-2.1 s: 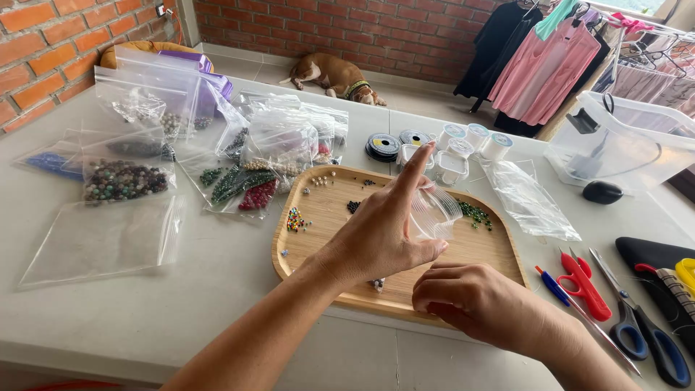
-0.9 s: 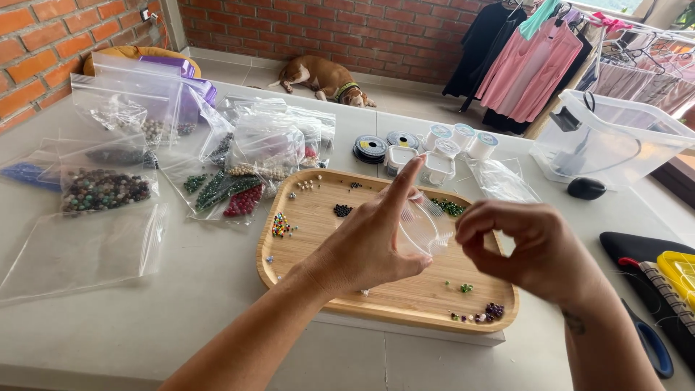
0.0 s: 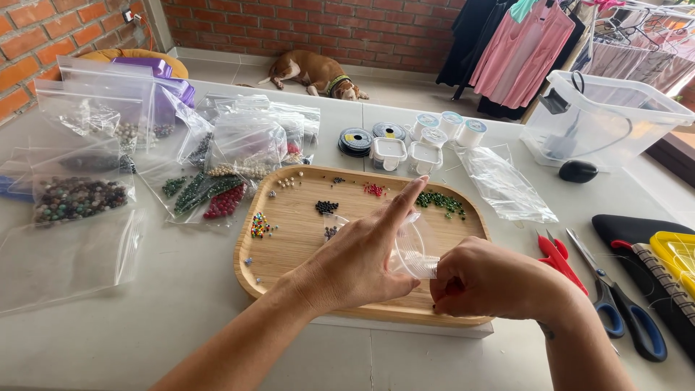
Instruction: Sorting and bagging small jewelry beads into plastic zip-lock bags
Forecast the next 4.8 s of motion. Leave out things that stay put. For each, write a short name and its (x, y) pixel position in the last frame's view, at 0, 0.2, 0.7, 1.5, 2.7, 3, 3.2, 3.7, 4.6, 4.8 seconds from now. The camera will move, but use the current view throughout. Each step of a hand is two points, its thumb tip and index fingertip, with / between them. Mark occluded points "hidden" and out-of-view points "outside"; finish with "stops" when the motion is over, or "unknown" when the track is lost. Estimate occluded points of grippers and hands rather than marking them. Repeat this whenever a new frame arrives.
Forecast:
small clear zip-lock bag with purple beads: (400, 250) (399, 248) (391, 231) (399, 259) (407, 267) (410, 268) stops
left hand: (412, 286)/(420, 176) (410, 284)/(418, 175) (402, 264)/(398, 152) (406, 291)/(422, 185) (416, 297)/(433, 199) (414, 299)/(439, 201) (417, 304)/(438, 202) (417, 305)/(441, 203) (432, 316)/(446, 204) (432, 317)/(445, 205)
right hand: (449, 304)/(454, 309) (452, 303)/(465, 293) (408, 309)/(411, 315) (448, 271)/(454, 271) (432, 268)/(434, 267) (475, 297)/(476, 301) (467, 305)/(462, 305) (470, 298)/(457, 291) (493, 296)/(488, 294) (485, 300)/(476, 297)

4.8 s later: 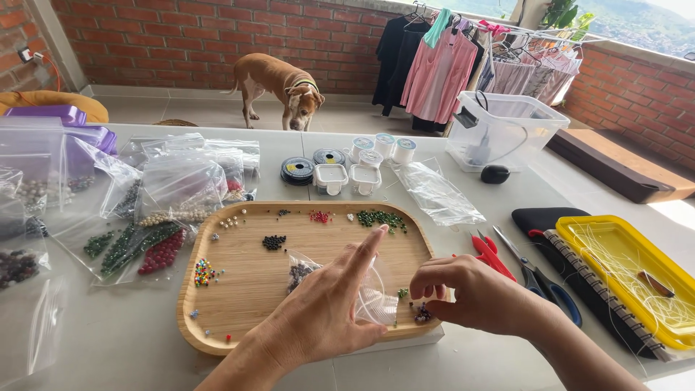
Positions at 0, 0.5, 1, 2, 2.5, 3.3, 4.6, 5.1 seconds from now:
right hand: (431, 306)/(422, 305) (419, 321)/(420, 333) (433, 312)/(423, 327) (471, 338)/(451, 325) (457, 340)/(451, 339) (396, 288)/(395, 287) (407, 312)/(413, 312) (393, 323)/(403, 324)

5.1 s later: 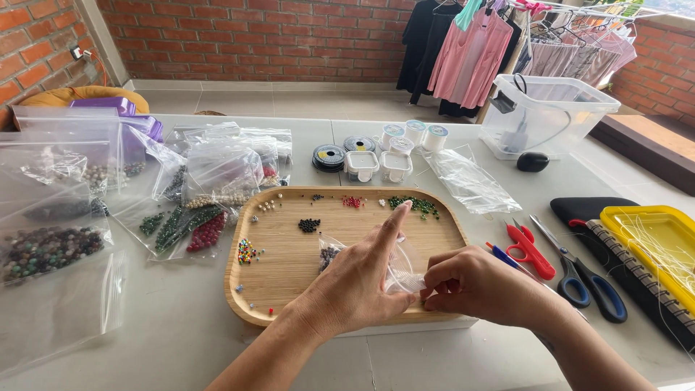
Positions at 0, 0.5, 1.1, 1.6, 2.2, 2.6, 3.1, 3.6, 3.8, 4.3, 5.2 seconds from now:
small clear zip-lock bag with purple beads: (392, 272) (391, 268) (376, 240) (373, 236) (374, 237) (374, 235) (374, 235) (374, 235) (375, 236) (374, 235) (387, 249)
left hand: (412, 300)/(406, 201) (406, 297)/(404, 200) (398, 263)/(367, 164) (393, 260)/(363, 162) (392, 258)/(362, 162) (392, 258)/(360, 162) (389, 257)/(361, 162) (390, 260)/(360, 160) (391, 260)/(363, 161) (392, 258)/(360, 161) (395, 276)/(377, 174)
right hand: (424, 305)/(434, 306) (414, 264)/(416, 264) (429, 281)/(429, 289) (411, 229)/(410, 237) (417, 279)/(416, 283) (420, 304)/(422, 311) (415, 288)/(418, 298) (431, 274)/(428, 273) (434, 304)/(436, 309) (415, 260)/(415, 264) (484, 310)/(476, 304)

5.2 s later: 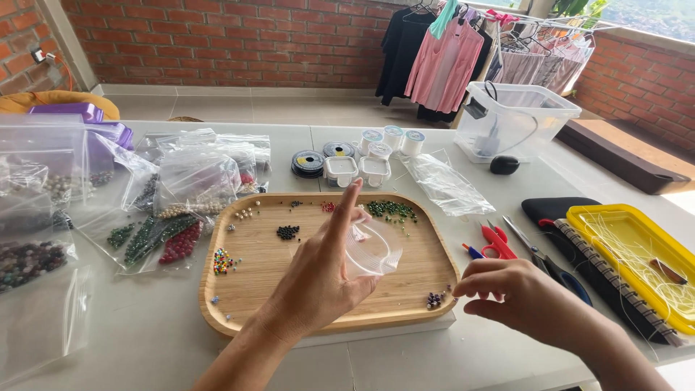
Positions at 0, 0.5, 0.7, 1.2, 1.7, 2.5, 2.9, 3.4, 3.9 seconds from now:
small clear zip-lock bag with purple beads: (365, 255) (377, 277) (380, 280) (368, 258) (363, 256) (358, 248) (367, 254) (378, 272) (381, 284)
left hand: (374, 281)/(353, 181) (388, 307)/(388, 209) (402, 321)/(393, 215) (388, 286)/(359, 184) (383, 281)/(351, 180) (379, 274)/(342, 172) (385, 286)/(352, 180) (396, 308)/(381, 204) (404, 325)/(397, 220)
right hand: (461, 311)/(454, 305) (452, 305)/(448, 302) (407, 282)/(394, 271) (424, 283)/(424, 289) (443, 258)/(441, 261) (402, 200)/(402, 202) (420, 208)/(416, 210) (450, 284)/(455, 294) (460, 284)/(469, 290)

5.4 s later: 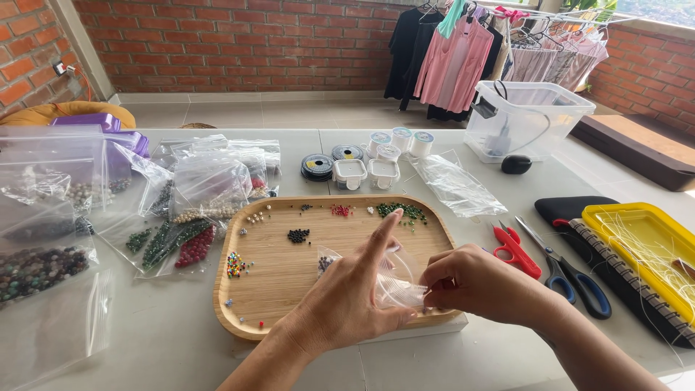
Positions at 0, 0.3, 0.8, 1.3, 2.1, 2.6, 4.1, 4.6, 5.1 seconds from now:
small clear zip-lock bag with purple beads: (386, 280) (373, 262) (376, 267) (375, 262) (372, 258) (373, 257) (386, 281) stops
left hand: (411, 317)/(395, 211) (402, 290)/(365, 185) (401, 297)/(373, 190) (403, 296)/(372, 188) (397, 288)/(365, 179) (397, 289)/(367, 181) (408, 320)/(401, 213) stops
right hand: (428, 302)/(434, 307) (421, 312)/(415, 321) (430, 307)/(431, 310) (422, 255)/(428, 256) (399, 314)/(402, 319) (421, 295)/(413, 304) (454, 273)/(445, 278) (452, 295)/(451, 310) (448, 295)/(442, 303)

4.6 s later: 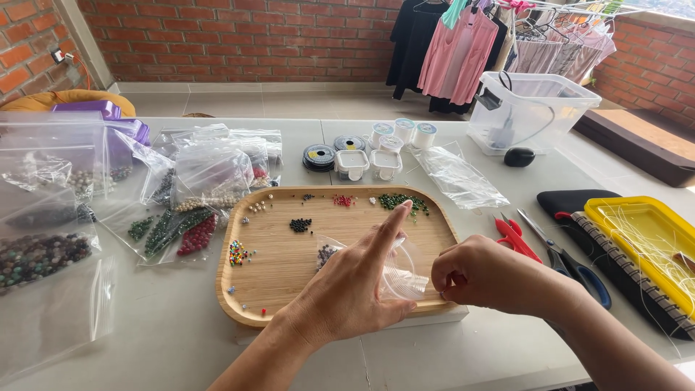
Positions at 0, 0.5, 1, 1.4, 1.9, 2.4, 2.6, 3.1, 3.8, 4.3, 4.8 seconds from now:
small clear zip-lock bag with purple beads: (389, 272) (387, 272) (354, 232) (359, 232) (379, 246) (379, 248) (380, 251) (384, 253) (386, 255) (374, 243) (357, 231)
left hand: (412, 310)/(404, 203) (408, 310)/(403, 204) (383, 247)/(332, 156) (386, 249)/(336, 156) (403, 275)/(364, 170) (402, 277)/(368, 171) (402, 280)/(372, 176) (406, 284)/(377, 180) (408, 287)/(383, 181) (398, 269)/(358, 170) (380, 244)/(330, 157)
right hand: (453, 286)/(452, 300) (449, 286)/(443, 294) (395, 332)/(363, 318) (387, 309)/(386, 317) (436, 223)/(432, 220) (437, 288)/(439, 298) (434, 264)/(437, 272) (459, 270)/(460, 277) (449, 286)/(462, 295) (431, 218)/(431, 223) (382, 318)/(361, 309)

